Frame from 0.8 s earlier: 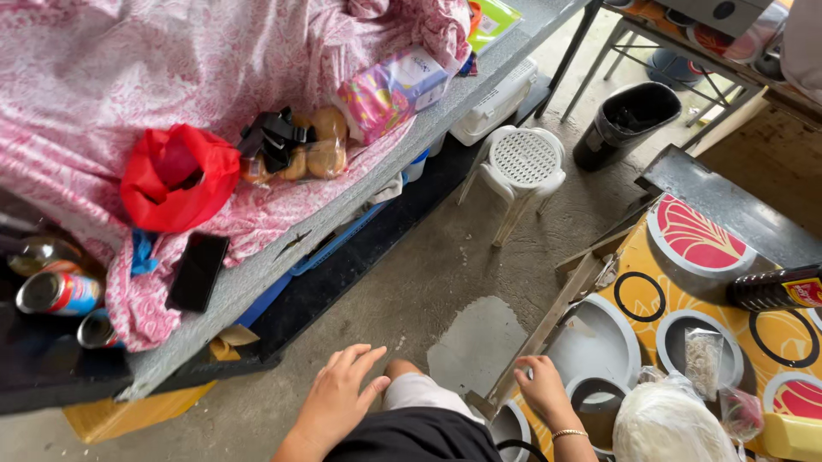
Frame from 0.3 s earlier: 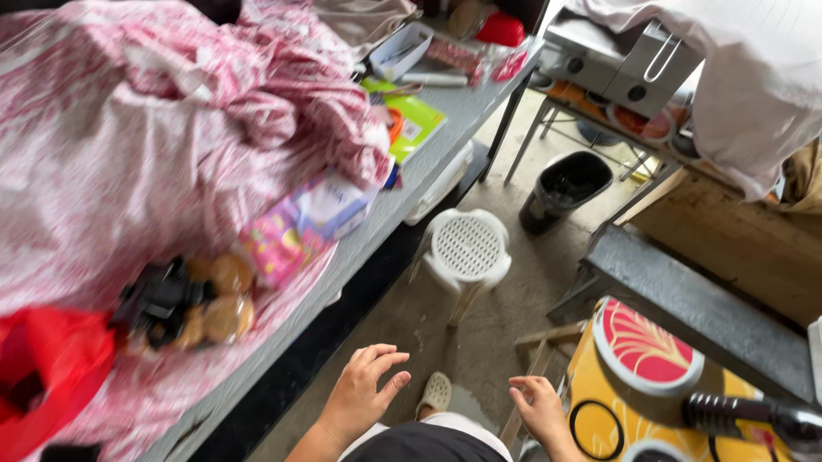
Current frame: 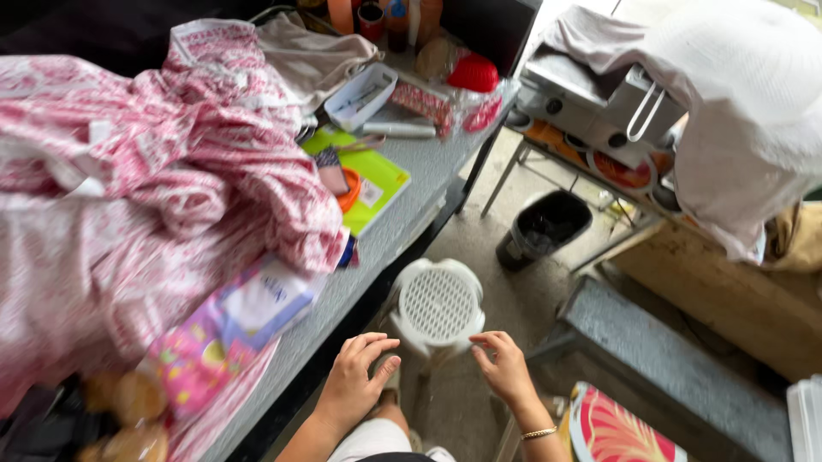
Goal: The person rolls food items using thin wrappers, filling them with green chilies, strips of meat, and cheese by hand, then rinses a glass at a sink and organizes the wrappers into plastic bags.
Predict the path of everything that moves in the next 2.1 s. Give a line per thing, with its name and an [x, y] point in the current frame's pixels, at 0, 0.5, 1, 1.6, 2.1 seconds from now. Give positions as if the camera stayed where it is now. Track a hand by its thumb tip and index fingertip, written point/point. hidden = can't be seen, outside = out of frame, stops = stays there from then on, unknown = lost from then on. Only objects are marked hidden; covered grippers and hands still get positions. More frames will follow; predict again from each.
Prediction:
clear plastic bag: [473, 112] [473, 112] [473, 126] [453, 107] [458, 125]
left hand: [399, 358]/[395, 341] [428, 209]/[425, 198] [469, 157]/[464, 146] [448, 150]/[445, 148] [468, 190]/[460, 188]
right hand: [474, 347]/[473, 337] [470, 222]/[467, 216] [476, 147]/[482, 138] [458, 119]/[458, 121] [459, 140]/[456, 127]

